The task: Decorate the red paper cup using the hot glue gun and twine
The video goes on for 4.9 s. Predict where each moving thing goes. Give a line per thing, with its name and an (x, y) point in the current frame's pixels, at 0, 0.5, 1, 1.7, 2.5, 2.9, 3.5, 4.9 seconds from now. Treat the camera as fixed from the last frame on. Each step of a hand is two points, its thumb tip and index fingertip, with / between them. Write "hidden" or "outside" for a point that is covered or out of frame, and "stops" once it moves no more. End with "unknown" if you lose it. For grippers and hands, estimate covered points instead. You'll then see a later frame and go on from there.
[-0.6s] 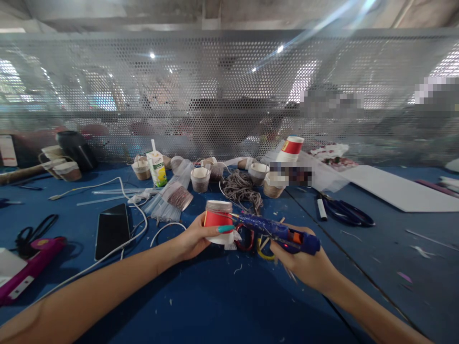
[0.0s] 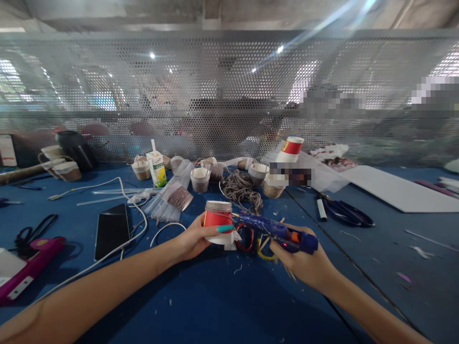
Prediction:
red paper cup wrapped with twine: (219, 221) (219, 221) (225, 231) (227, 231) (227, 229) (228, 231) (215, 218) (221, 219)
blue hot glue gun: (279, 233) (270, 234) (279, 238) stops
left hand: (224, 228)/(225, 214) (222, 231)/(226, 215) (219, 237)/(235, 224) (234, 252)/(233, 222) (231, 249)/(235, 223) (226, 246)/(236, 224) (214, 226)/(224, 216) (226, 230)/(226, 212)
right hand: (270, 240)/(284, 250) (250, 241)/(273, 229) (256, 258)/(257, 263) (256, 259)/(253, 267) (257, 264)/(255, 273) (282, 231)/(276, 252) (291, 225)/(282, 246) (257, 250)/(259, 245)

